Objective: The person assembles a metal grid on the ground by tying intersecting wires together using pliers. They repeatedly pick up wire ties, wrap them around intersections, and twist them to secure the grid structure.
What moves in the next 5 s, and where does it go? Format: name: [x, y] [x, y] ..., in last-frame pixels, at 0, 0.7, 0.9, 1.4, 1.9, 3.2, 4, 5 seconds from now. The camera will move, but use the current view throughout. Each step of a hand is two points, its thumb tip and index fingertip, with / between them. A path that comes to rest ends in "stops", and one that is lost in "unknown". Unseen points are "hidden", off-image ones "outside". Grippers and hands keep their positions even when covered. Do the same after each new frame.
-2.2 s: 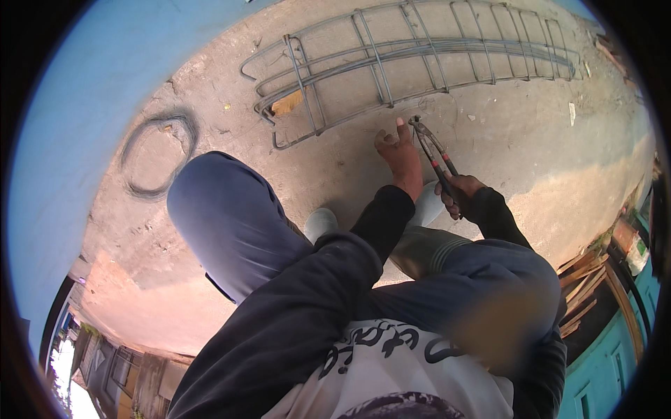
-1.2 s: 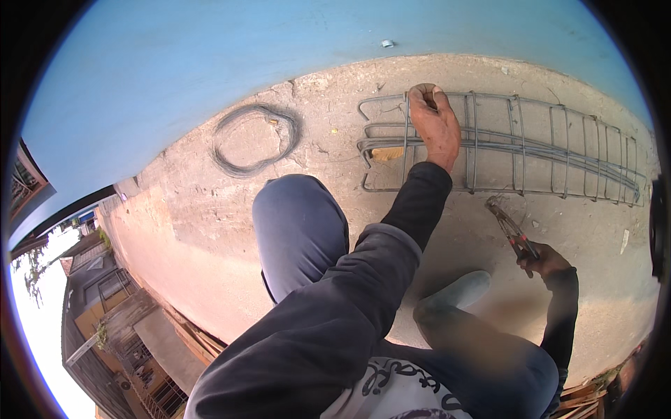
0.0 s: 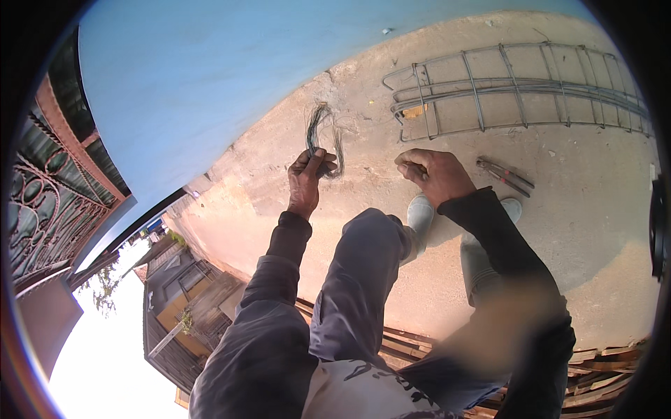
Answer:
coil of tie wire: [324, 141] [412, 200] [386, 203] [409, 242] [445, 217] [305, 141] stops
left hand: [320, 154]/[325, 155] [299, 373]/[325, 366] outside outside unknown
right hand: [405, 169]/[404, 163] [368, 374]/[375, 333] outside/[326, 393] outside unknown

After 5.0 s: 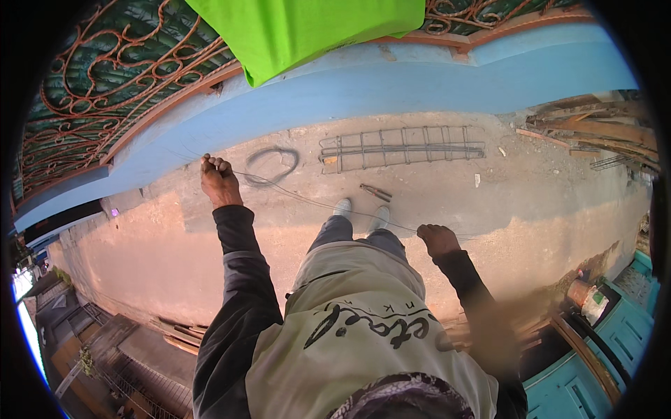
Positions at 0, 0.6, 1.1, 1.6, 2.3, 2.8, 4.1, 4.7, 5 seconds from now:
long thin strand of tie wire: [320, 204] [300, 191] [356, 173] [366, 188] [348, 158] [335, 154] [352, 212] [367, 214] [396, 175]
left hand: [199, 159]/[205, 159] [251, 162]/[260, 162] [308, 146]/[314, 139] [291, 159]/[302, 154] [300, 157]/[316, 154] [279, 156]/[295, 153] [278, 140]/[286, 136] [286, 136]/[294, 130] [298, 144]/[306, 139]
right hand: [424, 235]/[423, 233] [438, 165]/[447, 141] [414, 210]/[409, 200] [442, 212]/[437, 217] [439, 176]/[440, 178] [455, 168]/[450, 174] [435, 270]/[428, 272] [444, 273]/[440, 282] [462, 202]/[457, 204]

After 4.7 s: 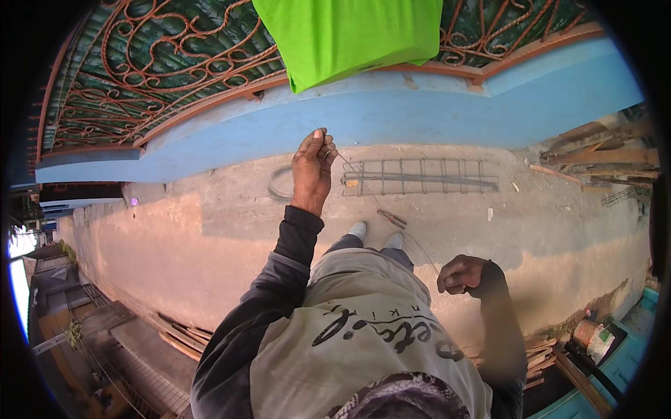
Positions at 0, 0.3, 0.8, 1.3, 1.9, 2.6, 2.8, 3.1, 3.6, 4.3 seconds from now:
long thin strand of tie wire: [382, 208] [411, 182] [423, 181] [445, 186] [447, 188] [454, 234] [461, 226] [466, 220] [429, 242] [452, 227]
left hand: [320, 134]/[326, 132] [329, 141]/[336, 140] [319, 144]/[324, 144] [421, 184]/[418, 184] [460, 214]/[467, 201] [434, 219]/[432, 217] [437, 217]/[433, 217] [445, 231]/[438, 241] [424, 247]/[422, 246] [449, 230]/[444, 239]
right hand: [449, 274]/[445, 283] [470, 216]/[466, 218] [498, 218]/[492, 225] [458, 192]/[447, 196] [466, 227]/[455, 228] [471, 256]/[461, 262] [482, 237]/[472, 242] [508, 201]/[495, 198] [439, 257]/[436, 256] [480, 197]/[470, 195]

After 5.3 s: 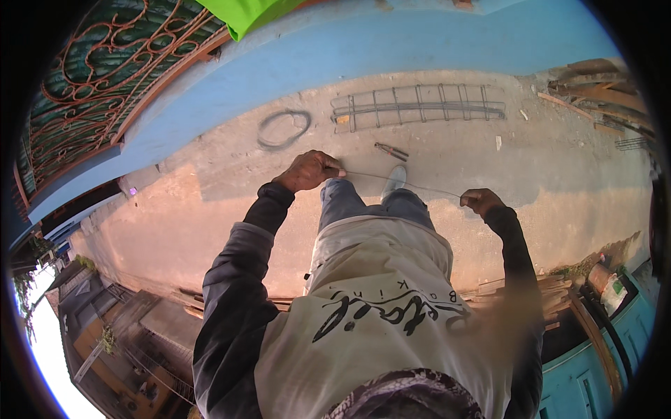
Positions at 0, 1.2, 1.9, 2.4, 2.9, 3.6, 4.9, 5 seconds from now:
long thin strand of tie wire: [404, 183] [361, 172] [383, 160] [382, 144] [364, 139] [374, 143] [372, 137] [371, 136]
left hand: [339, 172]/[341, 171] [315, 172]/[316, 177] [359, 147]/[357, 152] [363, 104]/[363, 102] [350, 98]/[349, 96] [355, 97]/[352, 96] [353, 98]/[350, 96] [352, 95]/[349, 89]
right hand: [464, 202]/[464, 205] [383, 146]/[386, 146] [371, 159]/[365, 153] [377, 132]/[378, 132] [350, 127]/[352, 127] [359, 129]/[362, 128] [372, 133]/[373, 132] [370, 132]/[371, 132]

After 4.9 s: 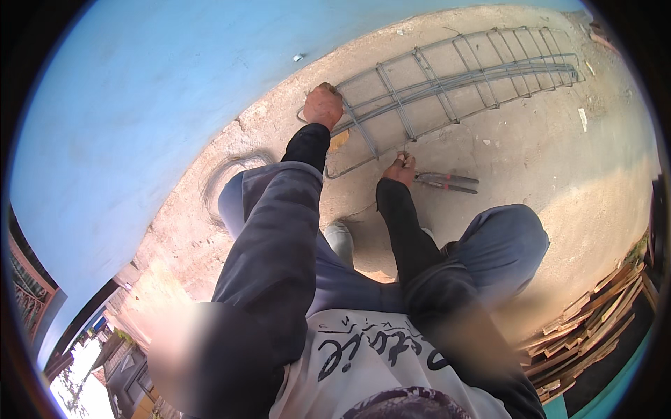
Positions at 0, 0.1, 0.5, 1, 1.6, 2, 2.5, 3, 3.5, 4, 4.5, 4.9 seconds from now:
long thin strand of tie wire: [402, 160] [399, 159] [395, 160] [393, 161] [390, 174] [371, 190] [379, 178] [378, 179] [371, 168] [372, 174] [380, 176] [381, 175]
left hand: [341, 93]/[333, 91] [336, 88]/[326, 78] [363, 73]/[353, 61] [382, 69]/[378, 64] [337, 122]/[330, 122] [347, 128]/[335, 126] [373, 146]/[366, 150] [373, 144]/[372, 150] [368, 142]/[365, 147] [366, 143]/[363, 148] [371, 153]/[371, 151] [370, 155]/[369, 151]
right hand: [401, 154]/[400, 150] [397, 153]/[397, 150] [394, 154]/[394, 152] [393, 155]/[391, 153] [389, 174]/[385, 170] [379, 158]/[373, 156] [383, 160]/[379, 154] [386, 150]/[381, 155] [376, 138]/[372, 145] [367, 153]/[370, 159] [371, 158]/[382, 158] [373, 158]/[383, 158]

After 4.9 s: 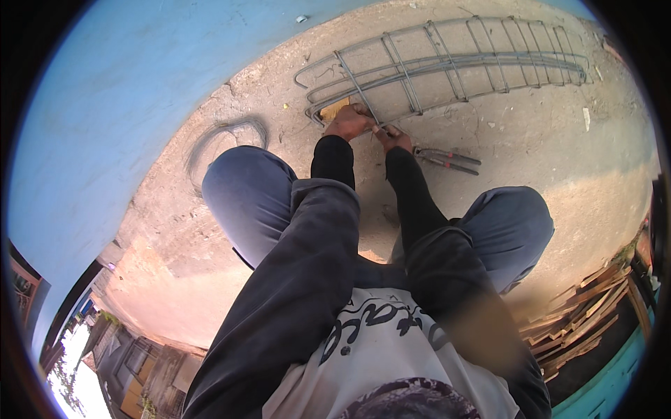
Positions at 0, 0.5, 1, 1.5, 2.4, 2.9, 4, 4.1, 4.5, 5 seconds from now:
long thin strand of tie wire: [382, 147] [385, 146] [400, 164] [422, 167] [442, 164] [433, 163] [437, 172] stops
left hand: [372, 125]/[371, 121] [375, 130]/[370, 124] [361, 121]/[359, 122] [367, 131]/[364, 127] [368, 125]/[362, 121] [357, 131]/[355, 122] [364, 123]/[366, 120] [370, 126]/[368, 120] [370, 128]/[372, 124] [372, 133]/[371, 121]

